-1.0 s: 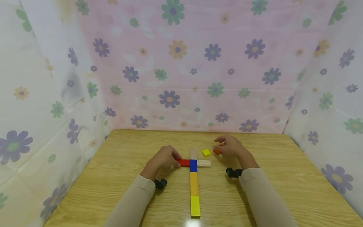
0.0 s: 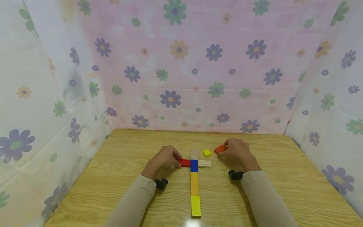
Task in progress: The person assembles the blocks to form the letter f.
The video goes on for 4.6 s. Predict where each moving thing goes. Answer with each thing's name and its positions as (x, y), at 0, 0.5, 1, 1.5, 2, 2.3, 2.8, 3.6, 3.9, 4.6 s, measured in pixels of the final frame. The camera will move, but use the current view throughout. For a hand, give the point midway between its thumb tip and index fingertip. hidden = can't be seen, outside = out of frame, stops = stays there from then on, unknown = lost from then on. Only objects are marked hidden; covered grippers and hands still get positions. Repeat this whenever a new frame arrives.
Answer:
orange rectangular block: (221, 149) (220, 149) (219, 147) (215, 145) (210, 143) (207, 143) (202, 143) stops
right hand: (224, 152) (224, 151) (222, 149) (218, 147) (213, 145) (210, 146) (205, 145) stops

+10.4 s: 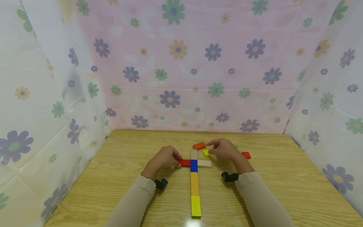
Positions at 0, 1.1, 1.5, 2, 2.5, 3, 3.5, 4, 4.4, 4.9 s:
small yellow square block: (206, 153) (206, 152) (207, 151) (209, 149) (212, 145) stops

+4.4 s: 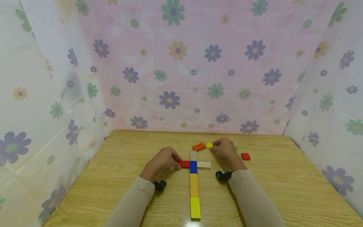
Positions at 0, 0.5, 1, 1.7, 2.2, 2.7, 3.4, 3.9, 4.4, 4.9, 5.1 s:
right hand: (215, 147) (215, 147) (215, 147) (215, 147) (215, 146) (215, 147) (215, 146) (218, 144) (224, 139) (235, 139) (237, 141)

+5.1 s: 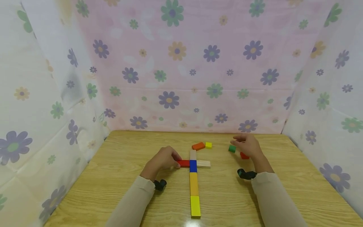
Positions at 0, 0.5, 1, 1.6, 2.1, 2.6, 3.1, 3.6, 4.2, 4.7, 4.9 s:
small green square block: (232, 148) (232, 148) (232, 148) (233, 148) (232, 148) (232, 148) (232, 147) (230, 146) (225, 145) (221, 145) (220, 145)
right hand: (236, 140) (237, 144) (236, 147) (237, 149) (238, 150) (238, 149) (237, 149) (235, 147) (230, 147) (226, 147) (225, 147)

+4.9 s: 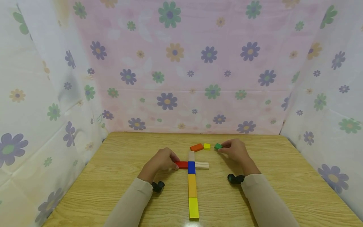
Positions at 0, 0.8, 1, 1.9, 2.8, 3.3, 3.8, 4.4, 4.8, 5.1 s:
right hand: (223, 148) (221, 151) (220, 151) (219, 151) (219, 152) (219, 152) (219, 152) (220, 151) (224, 148) (232, 147)

